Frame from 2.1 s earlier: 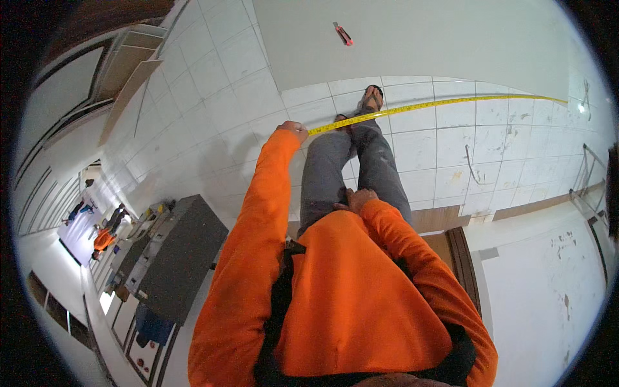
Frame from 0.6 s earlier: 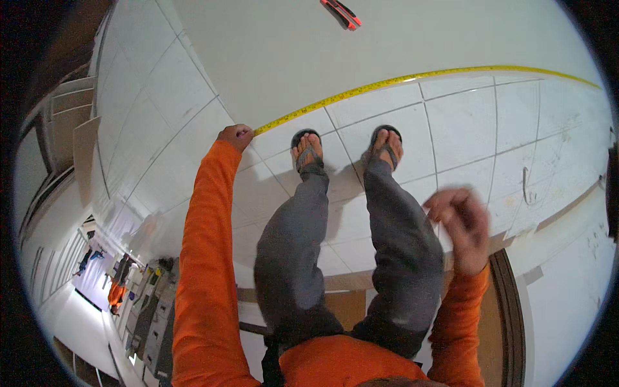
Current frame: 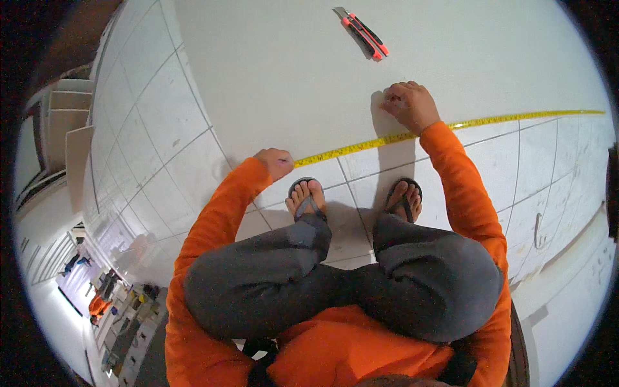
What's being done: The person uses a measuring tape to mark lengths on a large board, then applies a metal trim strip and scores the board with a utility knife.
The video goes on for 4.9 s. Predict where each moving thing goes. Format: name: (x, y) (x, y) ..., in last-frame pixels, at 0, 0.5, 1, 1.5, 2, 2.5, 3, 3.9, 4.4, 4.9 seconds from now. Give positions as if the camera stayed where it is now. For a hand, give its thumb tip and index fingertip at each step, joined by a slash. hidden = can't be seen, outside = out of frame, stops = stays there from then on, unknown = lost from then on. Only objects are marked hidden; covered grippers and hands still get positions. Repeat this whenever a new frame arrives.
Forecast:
yellow tape measure with teal case: (401, 137) (398, 126) (400, 128) (427, 115) (432, 112) (452, 109) (451, 113) (481, 106) (480, 101) (455, 106)
red and black utility knife: (364, 35) (364, 35) (378, 41) (473, 154) (437, 151) (425, 152) (425, 144) (421, 142) (421, 140) (420, 145)
left hand: (289, 164)/(288, 165) (285, 154)/(283, 155) (294, 154)/(291, 154) (315, 142)/(308, 141) (337, 139)/(336, 121) (350, 135)/(371, 118) (351, 134)/(376, 123) (338, 127)/(367, 117) stops
right hand: (382, 104)/(391, 96) (401, 69)/(407, 66) (378, 56)/(390, 37) (474, 157)/(465, 145) (428, 159)/(429, 152) (417, 152)/(417, 151) (413, 146)/(413, 144) (409, 140)/(407, 146) stops

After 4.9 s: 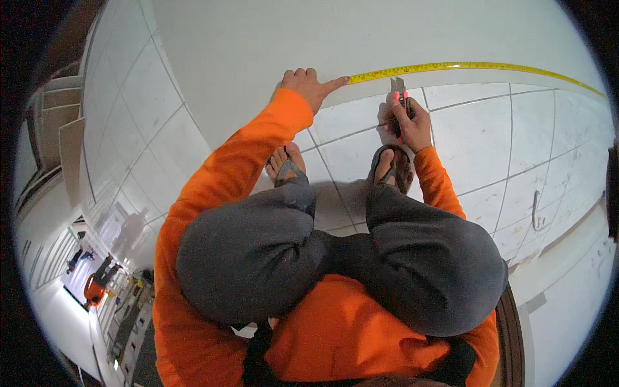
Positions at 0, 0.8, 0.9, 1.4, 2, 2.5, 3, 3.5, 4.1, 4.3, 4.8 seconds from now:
yellow tape measure with teal case: (440, 66) (441, 67) (442, 68) (436, 68) (418, 68) (410, 68) (415, 68) stops
red and black utility knife: (400, 104) (403, 106) (404, 106) (405, 105) (404, 103) (387, 114) (362, 126) (352, 126) stops
left hand: (315, 92)/(347, 78) (315, 96)/(344, 77) (316, 95)/(346, 77) (316, 90)/(345, 78) (296, 96)/(322, 84) stops
right hand: (392, 101)/(393, 108) (395, 102)/(394, 111) (396, 102)/(395, 111) (397, 102)/(396, 109) (398, 101)/(397, 107) (395, 100)/(378, 109) (361, 110)/(356, 118) (349, 112)/(347, 119) (351, 108)/(348, 116) stops

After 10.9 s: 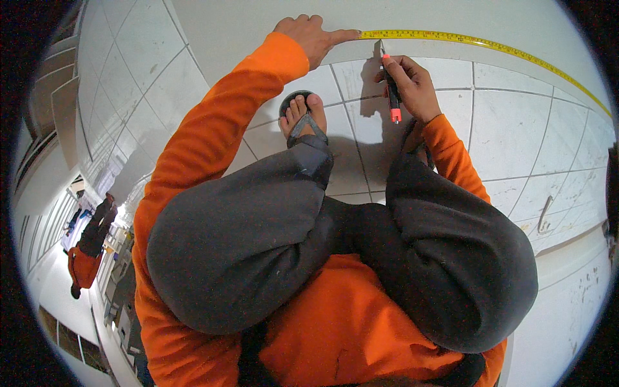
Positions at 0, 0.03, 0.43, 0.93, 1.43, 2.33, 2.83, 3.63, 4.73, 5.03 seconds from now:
yellow tape measure with teal case: (455, 38) (455, 37) (456, 37) (455, 37) (451, 39) (456, 38) (453, 37) (484, 37) (462, 39) (463, 39)
red and black utility knife: (391, 85) (391, 85) (390, 84) (389, 85) (386, 88) (389, 84) (388, 82) (366, 83) (394, 77) (395, 80)
left hand: (333, 41)/(356, 32) (333, 41)/(356, 32) (321, 39)/(356, 32) (322, 46)/(360, 33) (316, 52)/(349, 36) (332, 62)/(358, 33) (332, 62)/(359, 32) (310, 63)/(336, 32) (336, 61)/(363, 33) (337, 59)/(362, 32)
right hand: (388, 60)/(381, 66) (387, 60)/(381, 66) (386, 59)/(380, 65) (386, 59)/(379, 67) (381, 63)/(376, 72) (387, 53)/(377, 67) (385, 52)/(375, 68) (359, 72)/(353, 61) (391, 52)/(382, 67) (392, 53)/(382, 70)

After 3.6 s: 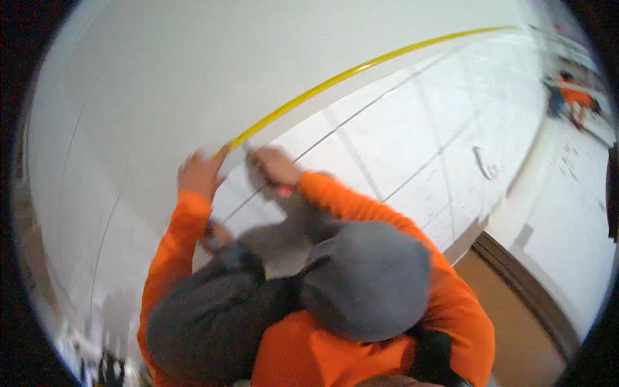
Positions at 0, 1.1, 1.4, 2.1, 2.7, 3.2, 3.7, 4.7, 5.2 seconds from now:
yellow tape measure with teal case: (339, 78) (319, 95) (320, 95) (318, 95) (315, 96) (313, 96) (314, 97) (321, 92) (344, 85)
red and black utility knife: (267, 172) (283, 158) (284, 160) (285, 165) (288, 162) (287, 160) (285, 160) (291, 164) (343, 135)
left hand: (219, 176)/(227, 144) (236, 166)/(245, 135) (237, 165)/(245, 134) (236, 165)/(243, 134) (236, 164)/(243, 134) (236, 164)/(244, 135) (236, 163)/(246, 133) (236, 164)/(244, 134) (237, 157)/(249, 139)
right hand: (257, 167)/(250, 159) (271, 141)/(271, 155) (272, 140)/(272, 157) (272, 144)/(272, 160) (274, 142)/(272, 153) (271, 140)/(270, 152) (268, 138)/(270, 152) (277, 143)/(276, 159) (341, 111)/(336, 119)

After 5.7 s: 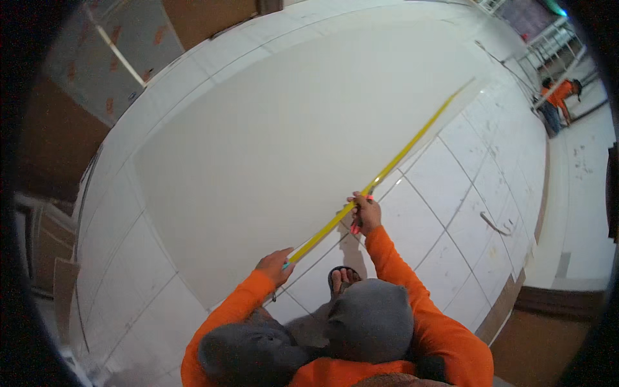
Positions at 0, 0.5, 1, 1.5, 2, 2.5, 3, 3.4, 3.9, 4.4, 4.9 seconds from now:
yellow tape measure with teal case: (363, 195) (337, 210) (316, 222) (334, 210) (322, 213) (305, 200) (263, 197) (268, 191) (224, 183) (152, 274) (144, 311)
red and black utility knife: (360, 217) (339, 230) (320, 253) (343, 224) (391, 184) (380, 185) (368, 207) (355, 210) (312, 157) (294, 178) (291, 197)
left hand: (294, 266)/(292, 251) (291, 269)/(285, 261) (287, 270)/(295, 275) (284, 270)/(291, 275) (247, 268)/(250, 269) (234, 259)/(238, 262) (224, 261)/(227, 266) (231, 270)/(232, 264) (230, 286)/(230, 282) (247, 370)/(243, 364) (257, 385)/(250, 378)
right hand: (357, 192)/(354, 197) (329, 213)/(325, 219) (303, 242)/(305, 251) (331, 208)/(333, 219) (388, 160)/(389, 166) (373, 162)/(371, 164) (359, 190)/(357, 193) (343, 195)/(340, 197) (310, 170)/(306, 151) (292, 193)/(288, 165) (295, 203)/(291, 170)

